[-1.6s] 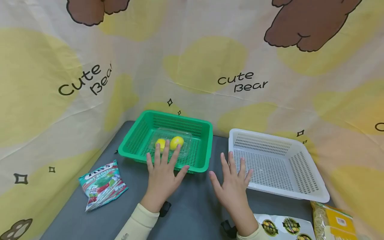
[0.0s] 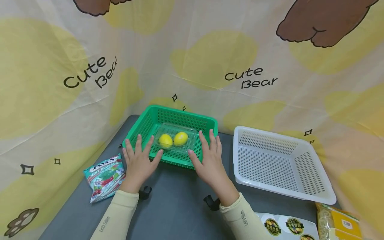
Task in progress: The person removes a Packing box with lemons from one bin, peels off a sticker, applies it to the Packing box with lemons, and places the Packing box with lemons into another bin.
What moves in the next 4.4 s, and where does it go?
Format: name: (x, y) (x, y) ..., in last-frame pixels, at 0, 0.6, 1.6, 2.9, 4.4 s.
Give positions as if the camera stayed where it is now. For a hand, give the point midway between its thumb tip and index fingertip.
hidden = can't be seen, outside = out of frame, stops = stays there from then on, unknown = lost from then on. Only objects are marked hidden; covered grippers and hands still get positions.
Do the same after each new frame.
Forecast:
clear plastic box with lemons: (175, 139) (175, 139) (175, 138) (172, 137) (209, 142)
right hand: (193, 141) (186, 129) (183, 132) (183, 129) (228, 144)

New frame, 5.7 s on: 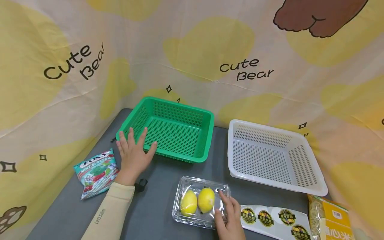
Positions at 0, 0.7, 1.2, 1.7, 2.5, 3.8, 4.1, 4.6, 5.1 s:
right hand: (215, 201) (211, 201) (217, 200) (261, 204) (266, 211) (265, 213) (265, 214) (263, 212) (263, 216)

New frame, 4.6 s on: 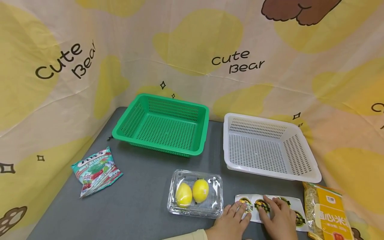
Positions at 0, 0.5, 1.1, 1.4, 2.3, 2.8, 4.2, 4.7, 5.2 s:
round black and gold sticker: (262, 206) (262, 206) (263, 209) (271, 208) (267, 203) (235, 188) (197, 193) stops
left hand: (250, 228) (250, 228) (250, 228) (249, 230) (254, 239) (201, 193) (191, 196) stops
right hand: (260, 203) (259, 206) (264, 209) (274, 208) (270, 202) (237, 187) (195, 189) (201, 183) (204, 182)

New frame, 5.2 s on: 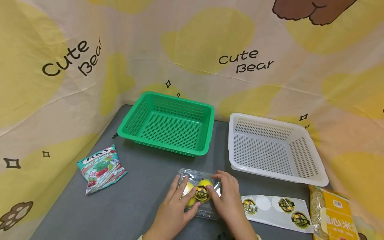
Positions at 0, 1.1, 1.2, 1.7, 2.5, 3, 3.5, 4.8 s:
clear plastic box with lemons: (200, 193) (200, 194) (201, 194) (200, 193) (200, 193) (200, 193) (200, 193) (228, 171)
round black and gold sticker: (202, 193) (202, 194) (201, 193) (200, 192) (200, 192) (200, 192) (200, 192) (230, 170)
left hand: (195, 198) (195, 197) (195, 197) (193, 196) (190, 189) (191, 187) (191, 187) (215, 163)
right hand: (208, 183) (221, 179) (230, 177) (276, 166) (280, 167) (274, 170) (273, 172) (273, 173)

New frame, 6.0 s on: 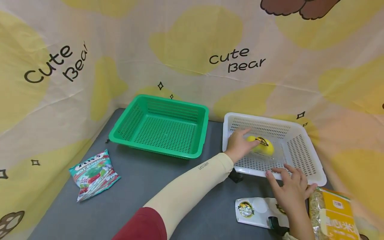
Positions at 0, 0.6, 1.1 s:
left hand: (254, 135) (250, 143) (258, 140)

